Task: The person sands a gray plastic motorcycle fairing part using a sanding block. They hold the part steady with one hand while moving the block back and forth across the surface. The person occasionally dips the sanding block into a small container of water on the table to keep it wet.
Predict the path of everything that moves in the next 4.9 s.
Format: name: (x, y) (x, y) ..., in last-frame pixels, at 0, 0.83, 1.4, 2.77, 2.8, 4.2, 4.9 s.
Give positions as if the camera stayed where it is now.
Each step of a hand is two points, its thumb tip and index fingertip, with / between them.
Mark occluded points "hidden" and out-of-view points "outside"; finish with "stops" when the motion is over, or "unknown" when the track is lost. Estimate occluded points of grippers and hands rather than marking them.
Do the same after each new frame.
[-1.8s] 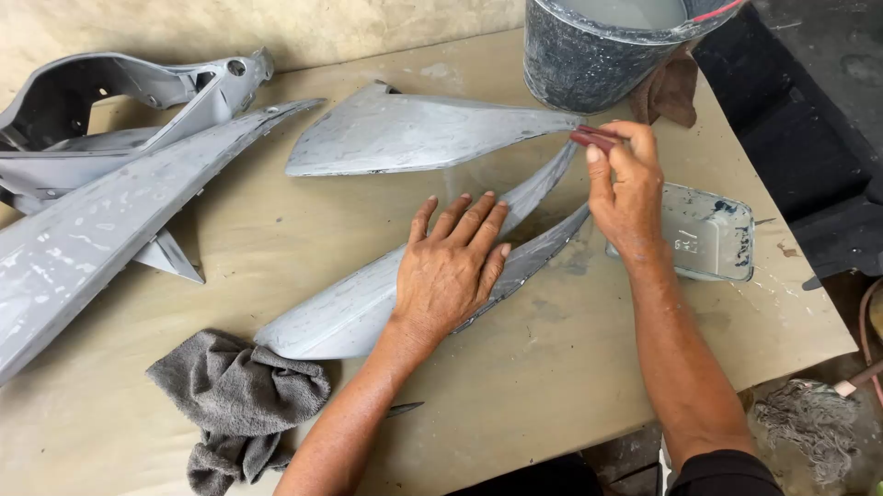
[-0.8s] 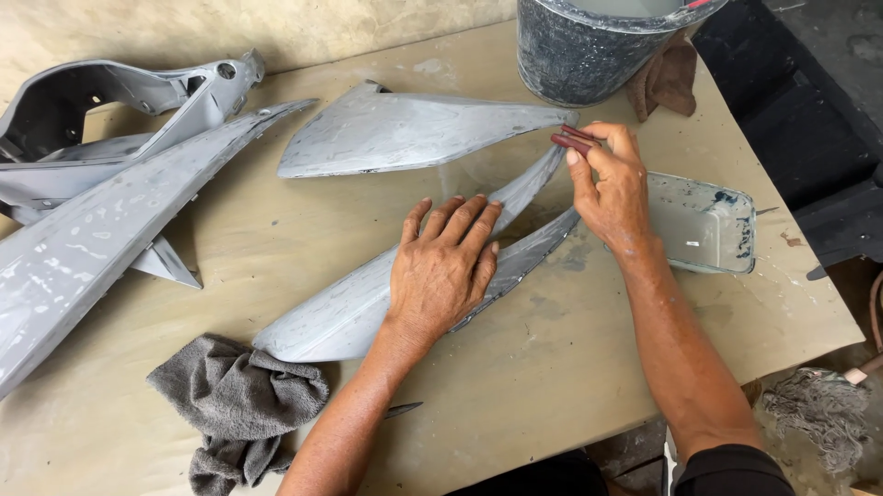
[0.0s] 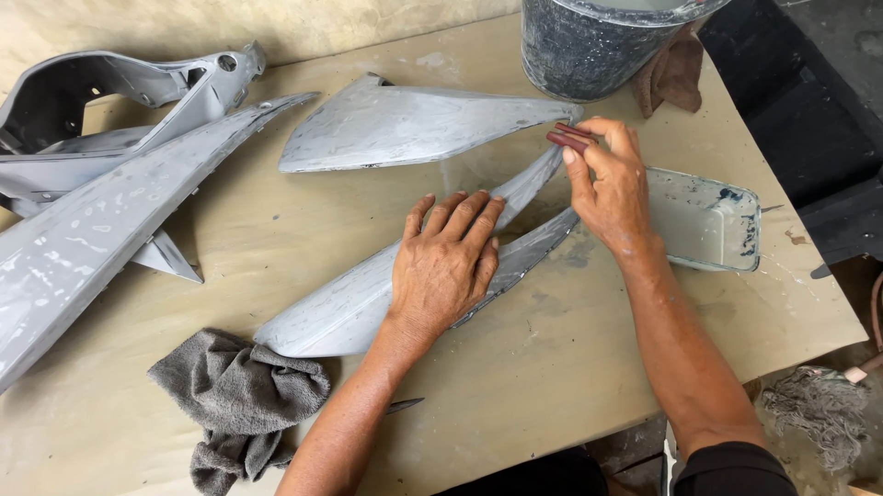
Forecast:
dark red sanding block: (570, 136) (536, 186) (539, 181) (522, 181) (527, 176) (490, 198) (562, 140)
left hand: (494, 237)/(501, 198) (487, 235)/(492, 204) (472, 231)/(478, 213) (471, 232)/(472, 212) (470, 232)/(471, 213) (471, 233)/(461, 181) (492, 236)/(484, 193)
right hand: (566, 153)/(563, 149) (534, 193)/(527, 185) (532, 194)/(527, 184) (520, 189)/(517, 183) (525, 182)/(523, 179) (484, 212)/(482, 205) (559, 149)/(553, 154)

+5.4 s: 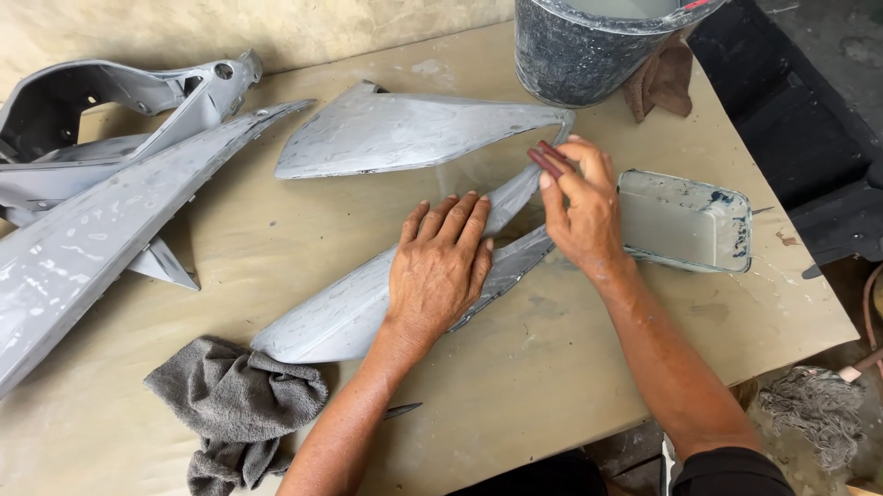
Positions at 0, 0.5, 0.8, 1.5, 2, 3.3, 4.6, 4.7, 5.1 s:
dark red sanding block: (549, 160) (552, 166) (540, 184) (516, 204) (530, 186) (494, 231) (507, 207) (492, 231) (512, 199)
left hand: (490, 239)/(486, 198) (486, 237)/(487, 197) (483, 235)/(487, 197) (484, 235)/(488, 199) (482, 235)/(488, 196) (463, 240)/(476, 193) stops
right hand: (544, 171)/(536, 167) (546, 187)/(544, 155) (529, 217)/(534, 174) (510, 239)/(512, 189) (520, 221)/(523, 172) (494, 270)/(489, 212) (507, 244)/(503, 191) (489, 270)/(481, 216) (511, 234)/(508, 183)

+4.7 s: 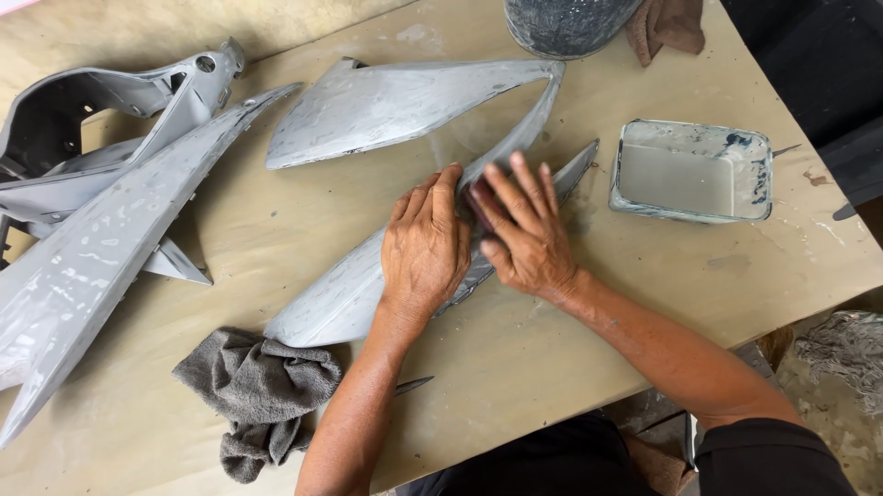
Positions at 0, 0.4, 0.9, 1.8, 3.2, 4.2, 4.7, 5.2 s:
dark red sanding block: (484, 201) (502, 166) (479, 203) (490, 182) (528, 139) (550, 119) (562, 96) (557, 116)
left hand: (448, 212)/(456, 164) (451, 214)/(458, 165) (453, 213)/(453, 164) (459, 214)/(470, 171) (470, 209)/(474, 170) stops
right hand: (485, 243)/(473, 187) (503, 203)/(497, 149) (479, 246)/(468, 189) (486, 221)/(480, 169) (521, 174)/(522, 126) (556, 147)/(551, 103) (573, 122)/(573, 78) (561, 141)/(554, 99)

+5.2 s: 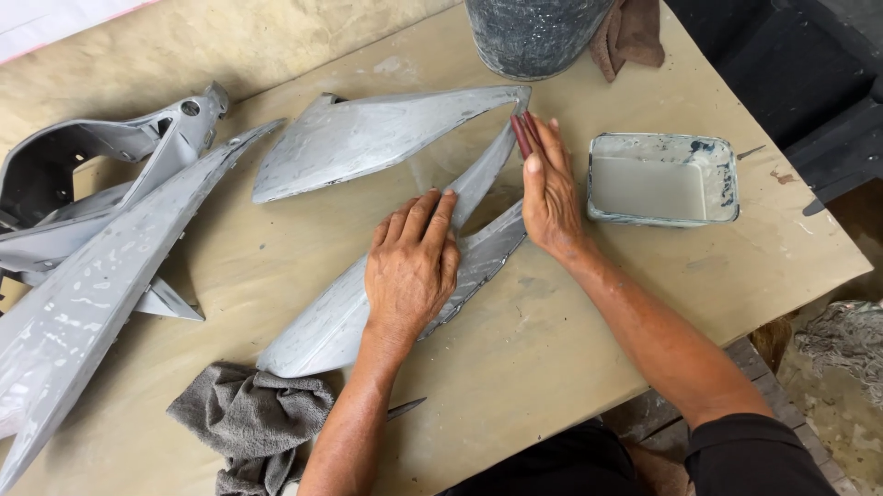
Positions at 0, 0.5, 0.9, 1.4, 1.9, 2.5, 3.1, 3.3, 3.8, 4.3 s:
dark red sanding block: (524, 134) (528, 118) (527, 118) (517, 131) (517, 121) (513, 145) (499, 171) (515, 147) (497, 176) (477, 200)
right hand: (530, 157)/(521, 118) (538, 137)/(535, 98) (537, 137)/(531, 103) (524, 152)/(511, 120) (525, 144)/(514, 113) (519, 169)/(512, 129) (499, 204)/(493, 159) (518, 178)/(510, 134) (496, 215)/(488, 163) (483, 243)/(470, 185)

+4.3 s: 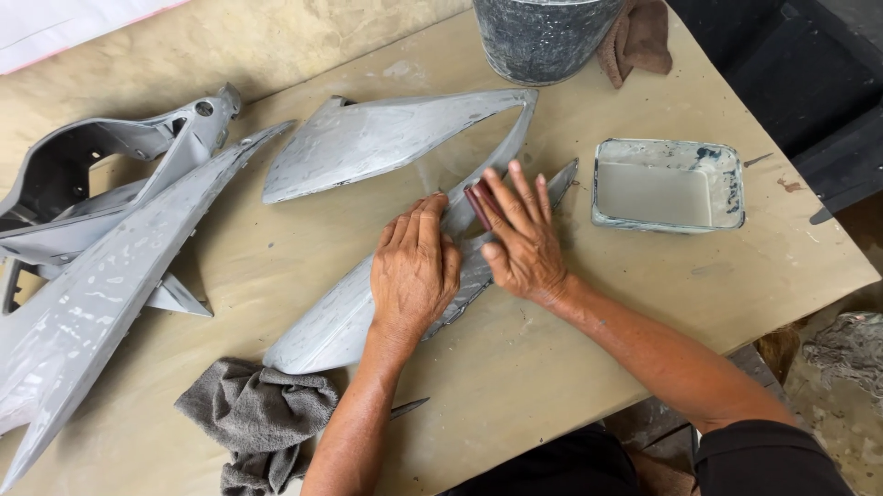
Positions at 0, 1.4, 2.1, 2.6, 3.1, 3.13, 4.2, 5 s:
dark red sanding block: (481, 203) (462, 225) (508, 158) (487, 194) (506, 166) (510, 163) (527, 128) (522, 141)
right hand: (486, 245)/(475, 187) (468, 267)/(452, 211) (508, 191)/(502, 145) (484, 236)/(479, 180) (511, 199)/(500, 154) (513, 192)/(503, 149) (537, 150)/(535, 110) (538, 158)/(531, 114)

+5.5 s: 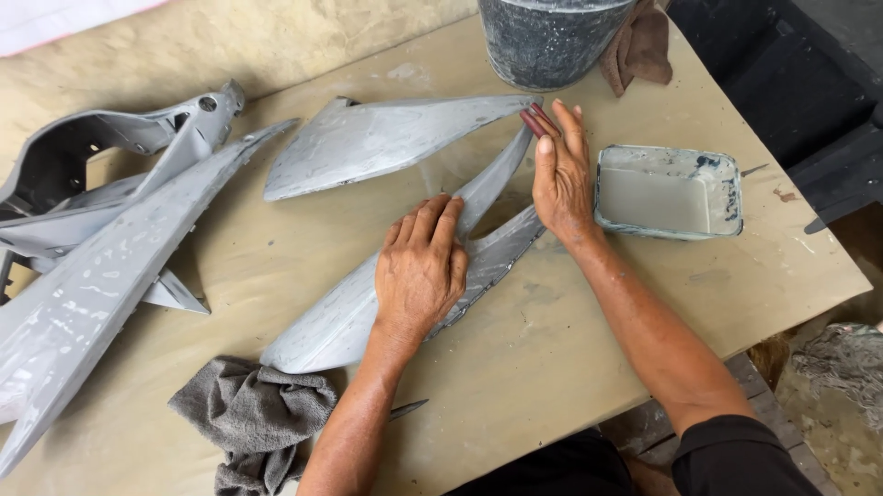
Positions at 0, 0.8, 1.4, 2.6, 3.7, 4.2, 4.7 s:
dark red sanding block: (537, 121) (490, 188) (488, 189) (485, 188) (491, 196) (500, 181) (479, 210)
left hand: (449, 239)/(460, 197) (449, 238)/(451, 197) (448, 239)/(443, 196) (449, 239)/(442, 194) (449, 239)/(463, 198) (449, 237)/(457, 202) (445, 238)/(444, 200)
right hand: (546, 144)/(534, 116) (493, 213)/(477, 183) (497, 211)/(479, 182) (487, 206)/(477, 185) (494, 219)/(482, 187) (504, 202)/(493, 173) (483, 230)/(469, 196)

